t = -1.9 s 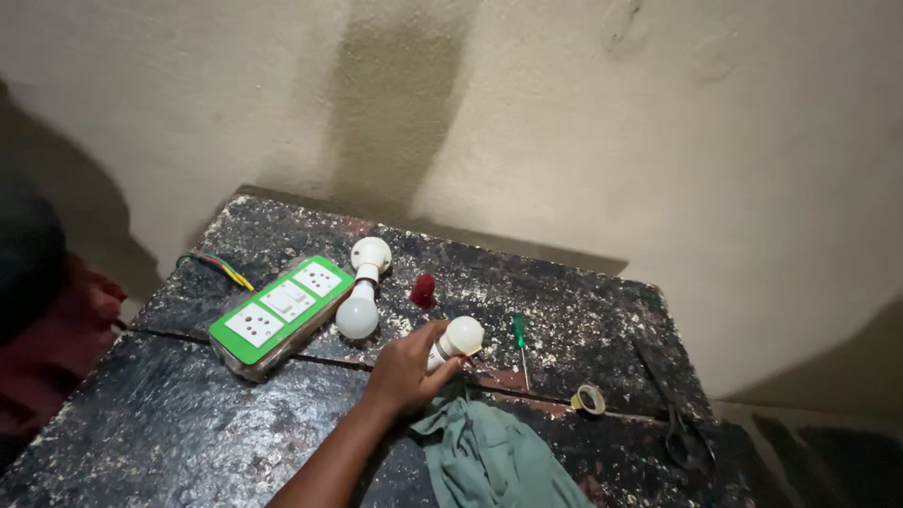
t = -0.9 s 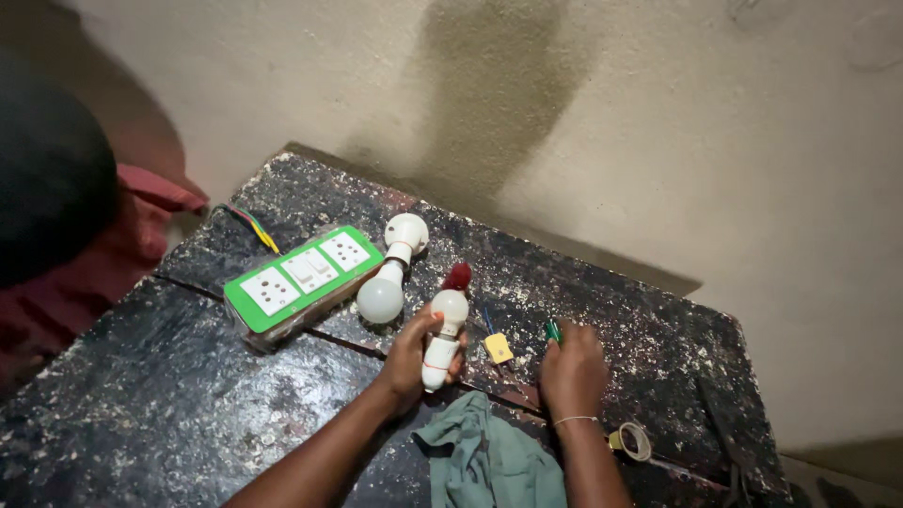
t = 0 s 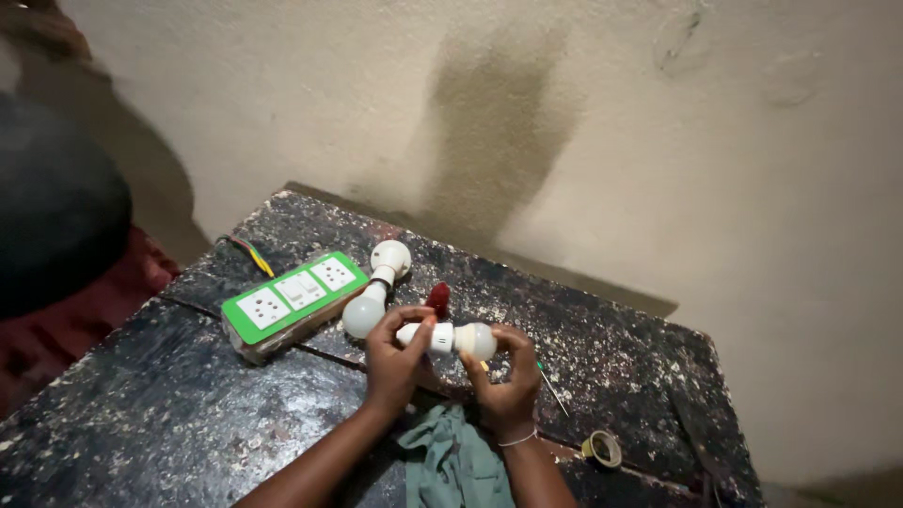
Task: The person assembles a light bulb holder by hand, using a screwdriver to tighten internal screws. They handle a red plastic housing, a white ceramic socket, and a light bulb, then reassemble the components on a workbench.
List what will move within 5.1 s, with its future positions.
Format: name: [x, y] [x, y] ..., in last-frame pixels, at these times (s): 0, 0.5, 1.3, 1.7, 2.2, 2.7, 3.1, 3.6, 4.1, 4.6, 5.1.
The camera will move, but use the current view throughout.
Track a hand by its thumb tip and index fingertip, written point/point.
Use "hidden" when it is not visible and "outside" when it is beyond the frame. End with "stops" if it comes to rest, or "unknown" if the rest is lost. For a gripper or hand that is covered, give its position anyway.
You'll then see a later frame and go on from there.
small white light bulb: [474, 341] [477, 361] [482, 367] [480, 365] [477, 368] [472, 378] [496, 368] [519, 339] [525, 343] [480, 345] [549, 345]
white bulb socket: [426, 337] [442, 351] [456, 369] [454, 368] [452, 371] [451, 375] [432, 344] [436, 321] [454, 342] [449, 333] [519, 327]
left hand: [429, 320]/[431, 317] [437, 316]/[448, 339] [452, 332]/[446, 355] [448, 331]/[446, 346] [449, 331]/[445, 346] [450, 334]/[441, 361] [423, 315]/[428, 342] [440, 328]/[442, 301] [458, 359]/[460, 311] [439, 352]/[447, 286] [441, 341]/[425, 283]
right hand: [464, 352]/[496, 332] [463, 359]/[472, 337] [483, 350]/[477, 352] [480, 347]/[474, 355] [476, 349]/[474, 355] [456, 367]/[472, 357] [498, 358]/[497, 350] [505, 333]/[522, 323] [515, 333]/[532, 329] [456, 357]/[462, 336] [527, 346]/[526, 337]

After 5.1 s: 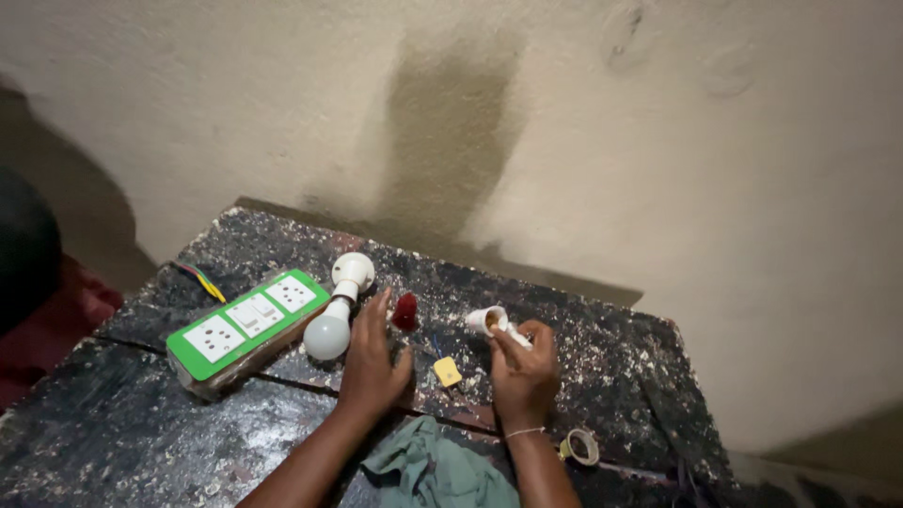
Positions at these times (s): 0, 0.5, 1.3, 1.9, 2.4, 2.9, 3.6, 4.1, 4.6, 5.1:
small white light bulb: [518, 339] [500, 352] [509, 342] [451, 376] [451, 381] [447, 377] [530, 345] [528, 352] [526, 359] [526, 359]
white bulb socket: [487, 322] [467, 342] [456, 338] stops
red plastic bulb holder: [405, 312] [405, 312] [402, 337] [410, 341] [411, 356] [398, 344] [407, 334] [416, 331] [417, 334] [408, 334]
grey-green cloth: [437, 468] [437, 468] [437, 468] [437, 468] [437, 468] [437, 468] [437, 468] [437, 468] [426, 470] [409, 424]
left hand: [408, 347]/[385, 290] [428, 325]/[395, 276] [394, 327]/[387, 312] [396, 311]/[410, 323] [407, 320]/[417, 346] [397, 317]/[410, 337] [394, 308]/[406, 314] [390, 307]/[409, 304] stops
right hand: [496, 342]/[495, 332] [482, 362]/[479, 357] [492, 345]/[492, 331] [435, 378]/[443, 359] [433, 374]/[441, 357] [431, 379]/[435, 361] [528, 345]/[529, 330] [489, 339]/[492, 344] [418, 409]/[431, 430] [412, 393]/[415, 402]

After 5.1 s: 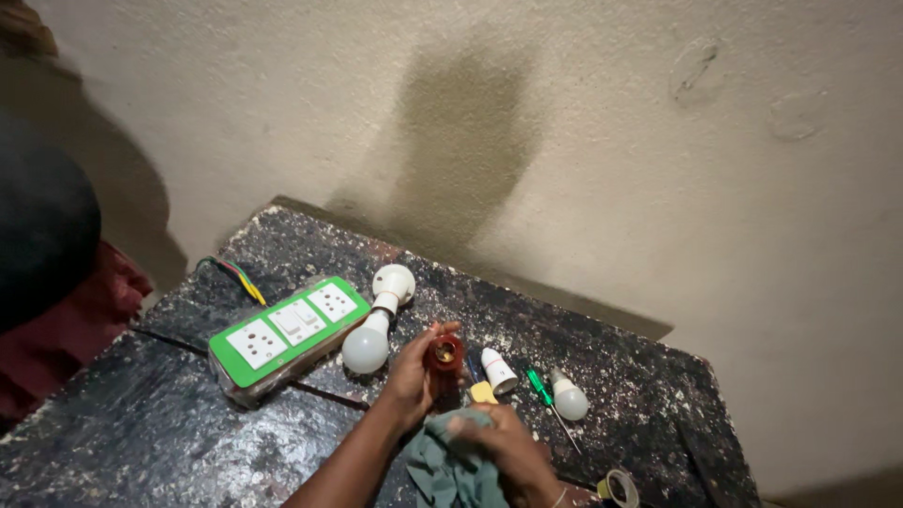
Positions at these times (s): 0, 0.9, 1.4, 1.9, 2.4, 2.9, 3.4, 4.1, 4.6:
red plastic bulb holder: [444, 357] [470, 376] [459, 383] stops
grey-green cloth: [454, 459] [461, 498] [460, 499] [452, 484] [457, 500] [467, 473] [467, 459] [473, 479] [473, 466]
left hand: [430, 326]/[456, 326] [469, 346]/[477, 373] [454, 351]/[463, 376] [447, 345]/[459, 360] [445, 341]/[456, 355] [445, 341]/[461, 347] [458, 339]/[465, 361] [464, 349]/[466, 370] [462, 345]/[467, 366]
right hand: [451, 422]/[452, 432] [474, 400]/[477, 386] [462, 412]/[458, 393] [465, 415]/[464, 389] [464, 426]/[464, 396] [489, 406]/[471, 393] [486, 402]/[484, 378] [476, 405]/[474, 382] [480, 403]/[475, 376]

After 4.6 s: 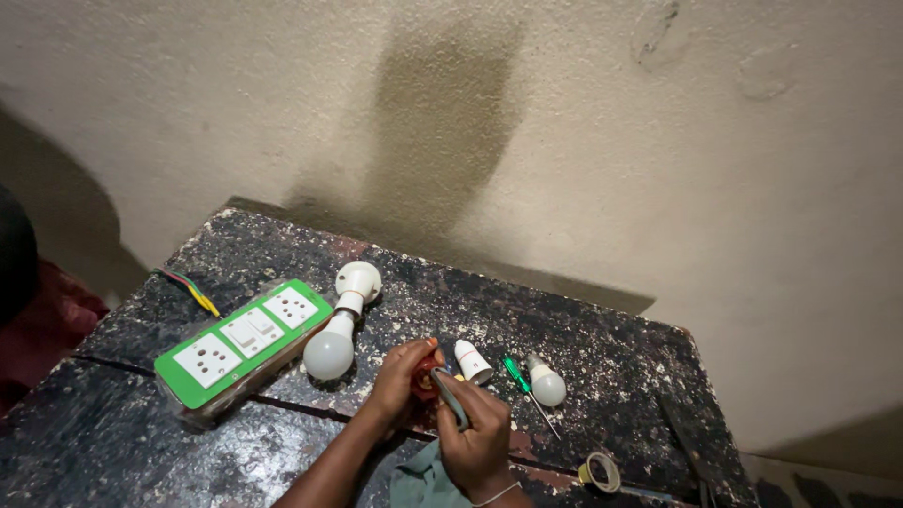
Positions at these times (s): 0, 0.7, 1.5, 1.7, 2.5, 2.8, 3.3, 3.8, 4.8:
grey-green cloth: [425, 477] [430, 499] outside [428, 504] [425, 505] [425, 499] [425, 504] [427, 507] outside
right hand: [446, 401]/[439, 373] [444, 403]/[438, 372] [445, 405]/[439, 376] [447, 405]/[443, 376] [427, 414]/[426, 389] [428, 412]/[427, 387] [449, 399]/[447, 373] [442, 399]/[443, 374] [418, 410]/[424, 386]

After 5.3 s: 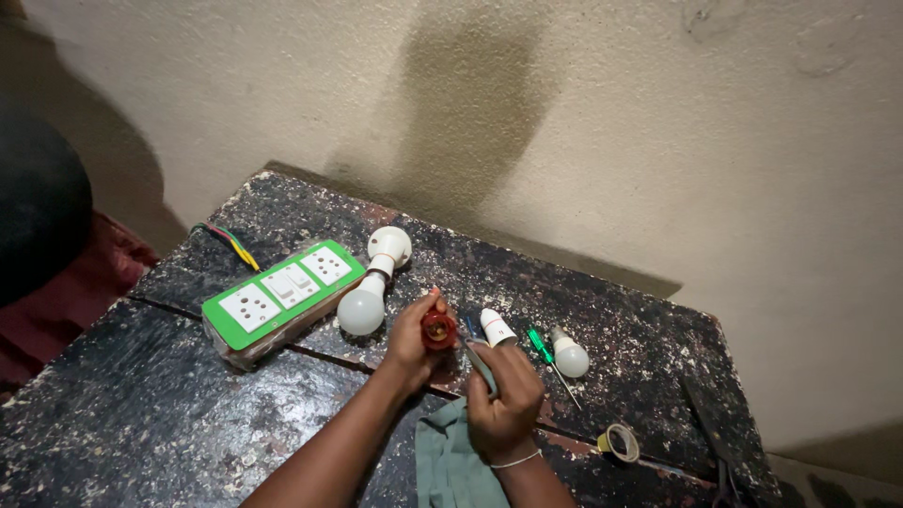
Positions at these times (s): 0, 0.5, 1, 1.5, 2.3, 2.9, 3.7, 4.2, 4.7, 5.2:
red plastic bulb holder: [439, 332] [450, 336] [443, 334] [442, 336] [442, 336] [445, 336] [448, 353] [450, 344] [437, 329] [437, 330]
left hand: [430, 290]/[439, 308] [448, 303]/[465, 307] [442, 309]/[459, 306] [440, 310]/[451, 313] [440, 310]/[455, 305] [442, 308]/[458, 304] [455, 316]/[475, 318] [444, 311]/[464, 305] [425, 299]/[440, 292] [425, 295]/[438, 289]
right hand: [480, 366]/[475, 346] [467, 372]/[450, 350] [457, 360]/[460, 347] [448, 375]/[446, 348] [470, 350]/[472, 342] [479, 341]/[491, 352] [494, 337]/[484, 348] [479, 354]/[476, 332] [461, 372]/[448, 349] [440, 373]/[443, 354]

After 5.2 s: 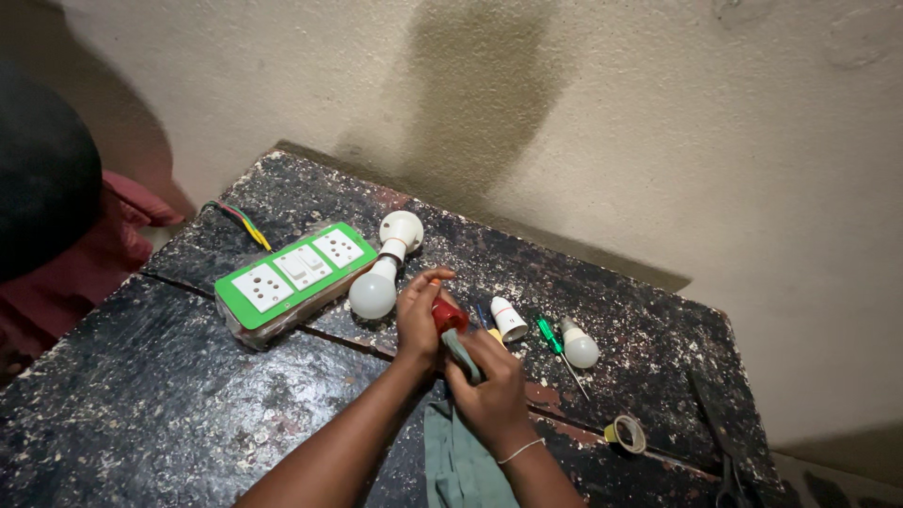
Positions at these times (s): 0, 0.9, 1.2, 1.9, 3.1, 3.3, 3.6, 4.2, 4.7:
red plastic bulb holder: [447, 316] [453, 321] [457, 319] [460, 322] [467, 317] [457, 325] [456, 302] [490, 323] [484, 315]
grey-green cloth: [461, 456] [460, 455] [461, 452] [461, 451] [464, 450] [465, 452] [468, 440] [473, 437] [471, 444]
left hand: [436, 281]/[450, 275] [446, 289]/[464, 282] [455, 287]/[475, 297] [460, 287]/[464, 316] [460, 289]/[472, 319] [447, 280]/[463, 315] [427, 270]/[476, 283] [482, 301]/[491, 291] [481, 300]/[488, 286]
right hand: [452, 359]/[455, 340] [458, 363]/[461, 342] [477, 360]/[475, 337] [466, 360]/[475, 340] [462, 347]/[471, 337] [452, 352]/[466, 342] [494, 335]/[496, 321] [517, 323]/[518, 310] [480, 336]/[498, 304]

